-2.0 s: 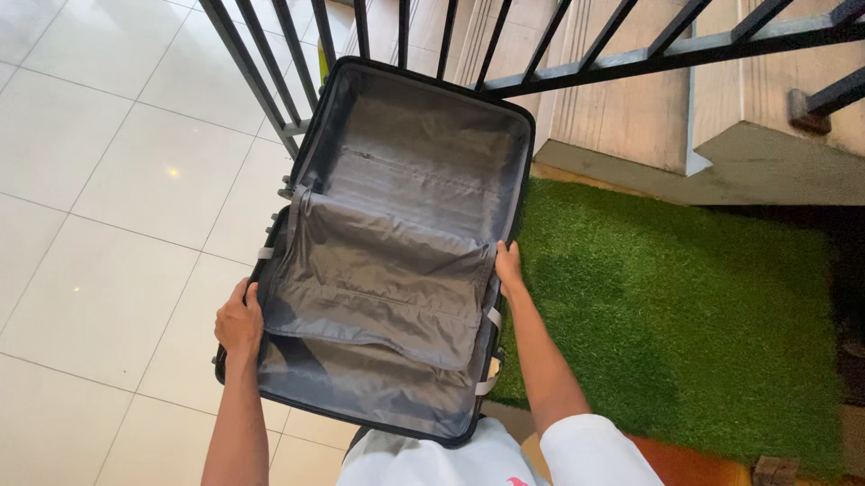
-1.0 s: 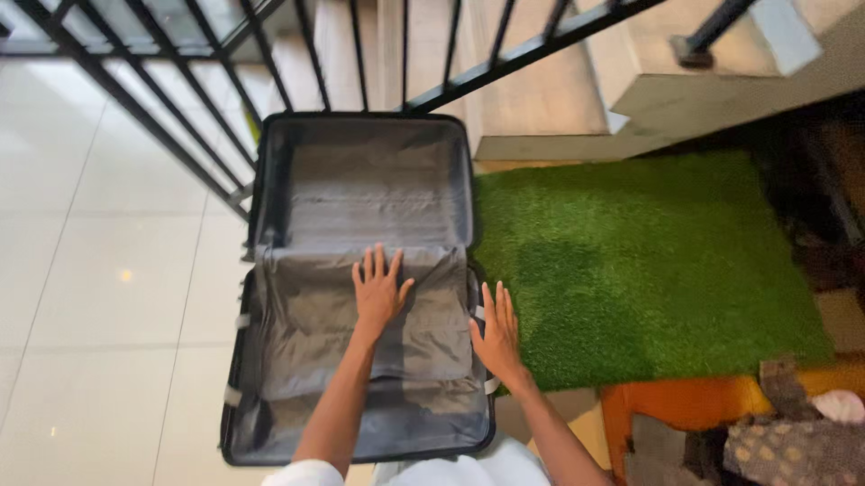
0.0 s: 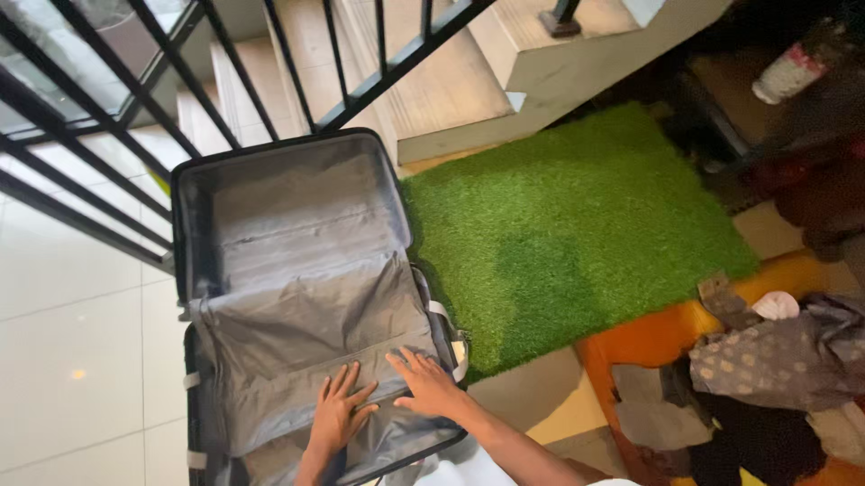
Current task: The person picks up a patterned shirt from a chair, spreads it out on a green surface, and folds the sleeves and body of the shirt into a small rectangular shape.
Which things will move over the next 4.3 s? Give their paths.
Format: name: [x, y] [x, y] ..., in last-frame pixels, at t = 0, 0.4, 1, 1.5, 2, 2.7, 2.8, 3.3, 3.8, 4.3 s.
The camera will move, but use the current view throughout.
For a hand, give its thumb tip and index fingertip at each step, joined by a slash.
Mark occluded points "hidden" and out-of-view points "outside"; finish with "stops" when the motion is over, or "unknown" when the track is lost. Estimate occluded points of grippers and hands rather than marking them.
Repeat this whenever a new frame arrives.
gray fabric suitcase divider flap: [318, 348] [336, 344] [288, 224] [292, 244] stops
left hand: [375, 409]/[376, 381] [374, 386]/[374, 377] [137, 233]/[151, 215] [257, 293]/[233, 270] [271, 307]/[260, 296] [511, 329]/[514, 330] [551, 327]/[554, 331] [651, 306]/[650, 312] [741, 297]/[737, 305] [732, 290]/[729, 297]
right hand: [398, 404]/[391, 357] [423, 376]/[410, 366] [376, 159]/[363, 144] [399, 267]/[392, 231] [489, 310]/[493, 291] [651, 380]/[641, 373] [680, 392]/[669, 384] [758, 398]/[746, 391] [805, 350]/[805, 343] [811, 352]/[826, 348]

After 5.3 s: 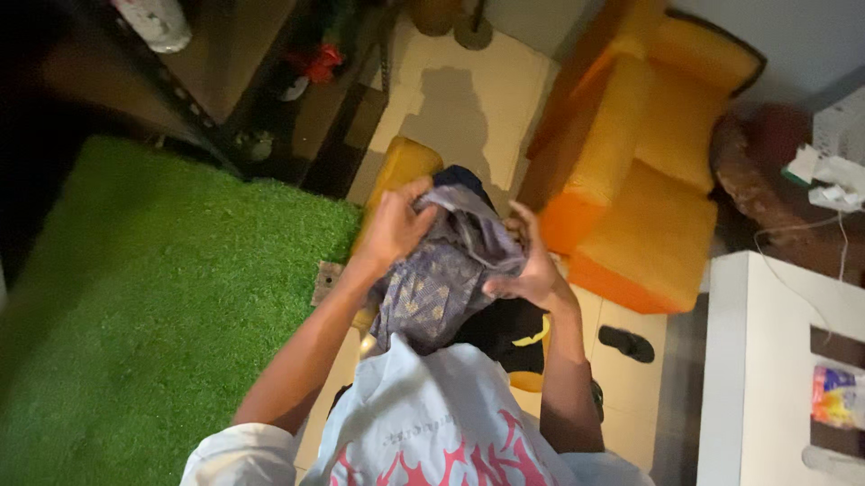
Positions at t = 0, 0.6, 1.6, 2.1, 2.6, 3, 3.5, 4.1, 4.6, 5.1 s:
gray shirt with gold pattern: [439, 277] [385, 236] outside outside [29, 156] outside [168, 293] [190, 298] [168, 398] [144, 413]
left hand: [435, 209]/[431, 199] [266, 163]/[240, 160] unknown
right hand: [485, 282]/[510, 209] [503, 190]/[504, 192] [120, 79]/[72, 69] [164, 25]/[119, 13] [335, 135]/[324, 115] outside [189, 482]/[183, 467] [285, 257]/[296, 259] [252, 289]/[257, 292] [235, 262]/[237, 264]

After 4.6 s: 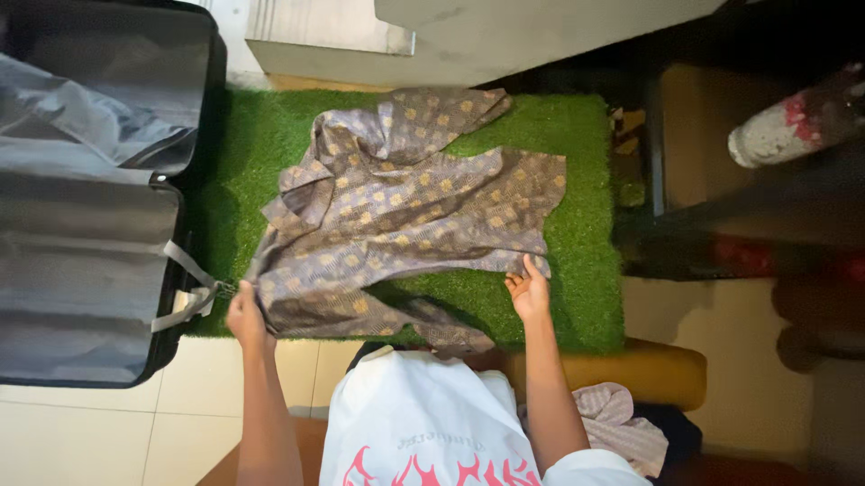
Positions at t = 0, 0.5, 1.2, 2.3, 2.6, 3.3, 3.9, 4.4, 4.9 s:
gray shirt with gold pattern: [412, 216] [416, 210] [404, 115] [422, 216] [422, 222] [418, 240] stops
left hand: [250, 285]/[259, 286] [270, 298]/[289, 293] [86, 117]/[85, 85] [304, 345]/[302, 347] [325, 358]/[322, 366] [267, 348]/[252, 344] [357, 264]/[338, 236] [319, 180]/[306, 168] [356, 126]/[338, 112]
right hand: [527, 255]/[522, 259] [568, 245]/[567, 247] [717, 97]/[698, 71] [560, 277]/[559, 276] [562, 275]/[563, 271] [552, 328]/[569, 323] [448, 274]/[464, 246] [515, 215]/[533, 203] [512, 127]/[518, 115]

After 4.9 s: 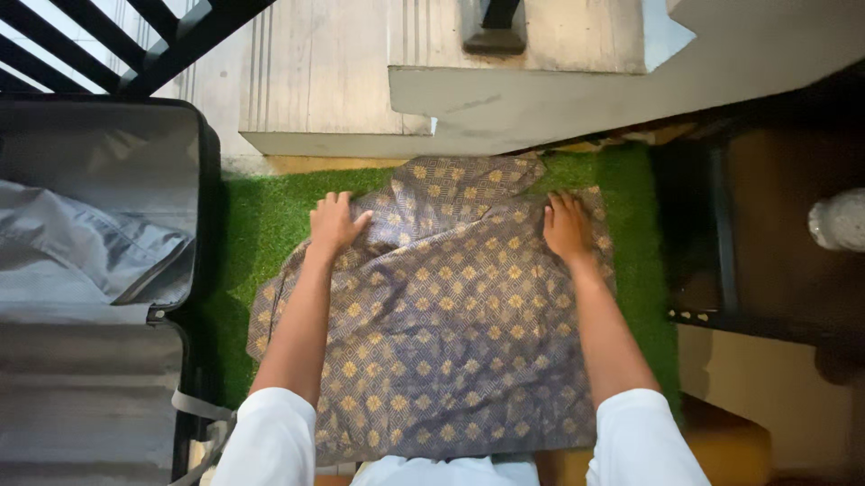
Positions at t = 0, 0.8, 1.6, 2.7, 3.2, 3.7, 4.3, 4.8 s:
gray shirt with gold pattern: [439, 317] [439, 303] [442, 301] [441, 284] [438, 297] stops
left hand: [371, 215]/[349, 197] [289, 152]/[288, 149] [321, 195]/[301, 170] [318, 161]/[311, 148] [330, 287]/[301, 268] [401, 369]/[382, 341] [414, 393]/[393, 366] [339, 385]/[317, 359]
right hand: [548, 210]/[552, 194] [583, 204]/[584, 193] [567, 222]/[581, 205] [561, 184]/[579, 167] [527, 290]/[546, 264] [454, 390]/[456, 356] [540, 370]/[561, 346] [554, 392]/[573, 367]

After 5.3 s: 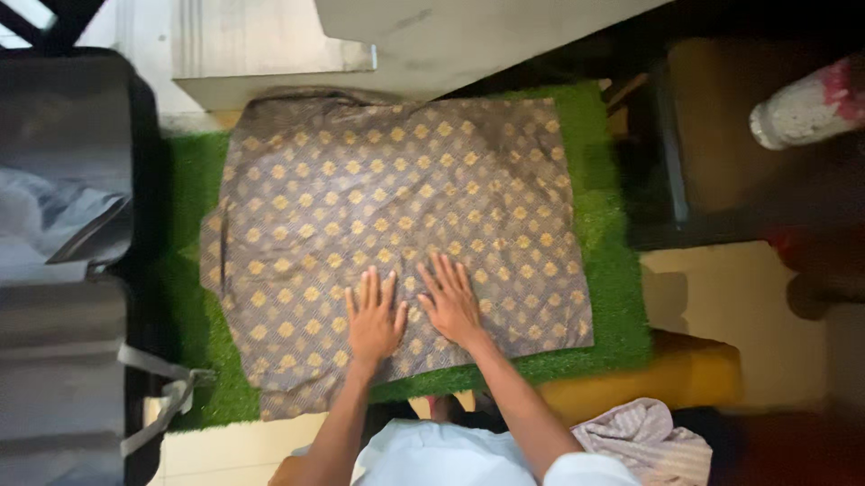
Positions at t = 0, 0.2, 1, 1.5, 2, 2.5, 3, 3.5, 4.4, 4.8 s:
left hand: [403, 303]/[390, 272] [376, 294]/[359, 263] [372, 197]/[359, 169] [370, 193]/[358, 166] [370, 198]/[357, 169] [368, 205]/[353, 175] [361, 317]/[341, 291] [354, 386]/[336, 360] [300, 415]/[265, 422] [327, 432]/[308, 427]
right hand: [423, 291]/[428, 260] [463, 245]/[467, 217] [409, 189]/[413, 157] [434, 162]/[438, 138] [482, 127]/[502, 104] [497, 277]/[511, 249] [499, 315]/[513, 286] [500, 362]/[508, 324] [549, 371]/[548, 340] [558, 349]/[557, 331]

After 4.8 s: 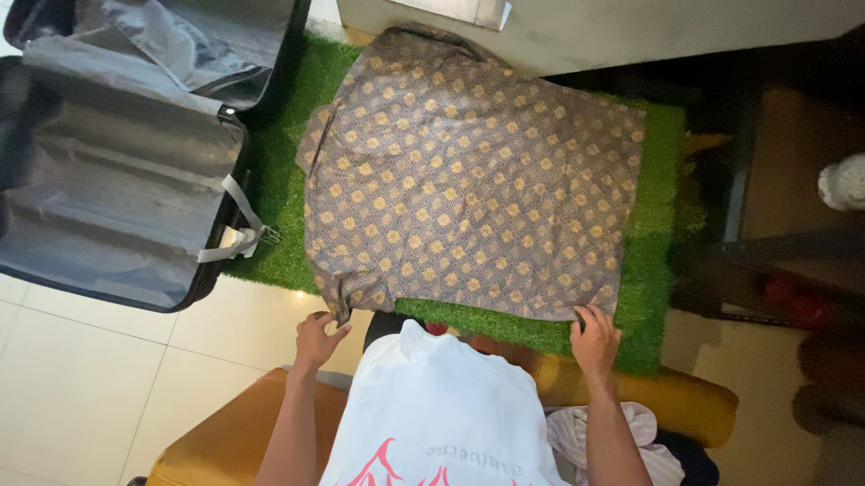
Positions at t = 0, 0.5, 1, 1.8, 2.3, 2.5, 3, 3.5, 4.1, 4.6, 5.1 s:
gray shirt with gold pattern: [466, 182] [463, 173] [462, 157] [465, 155] [469, 155] [472, 165] [469, 167] [470, 163] [469, 166] stops
left hand: [347, 326]/[332, 317] [297, 266]/[293, 270] [315, 160]/[311, 147] [314, 180]/[320, 187] [323, 19]/[334, 26] [342, 84]/[346, 84] [366, 156]/[351, 152] [347, 137]/[334, 137] [413, 176]/[414, 171] [414, 172]/[407, 164] [433, 196]/[439, 181]
right hand: [576, 323]/[579, 307] [593, 296]/[595, 289] [605, 256]/[610, 252] [607, 237]/[611, 233] [601, 218]/[607, 216] [595, 223]/[602, 223] [605, 225]/[613, 225] [607, 224]/[615, 226] [599, 241]/[619, 233] [606, 247]/[610, 249] [604, 238]/[613, 245]

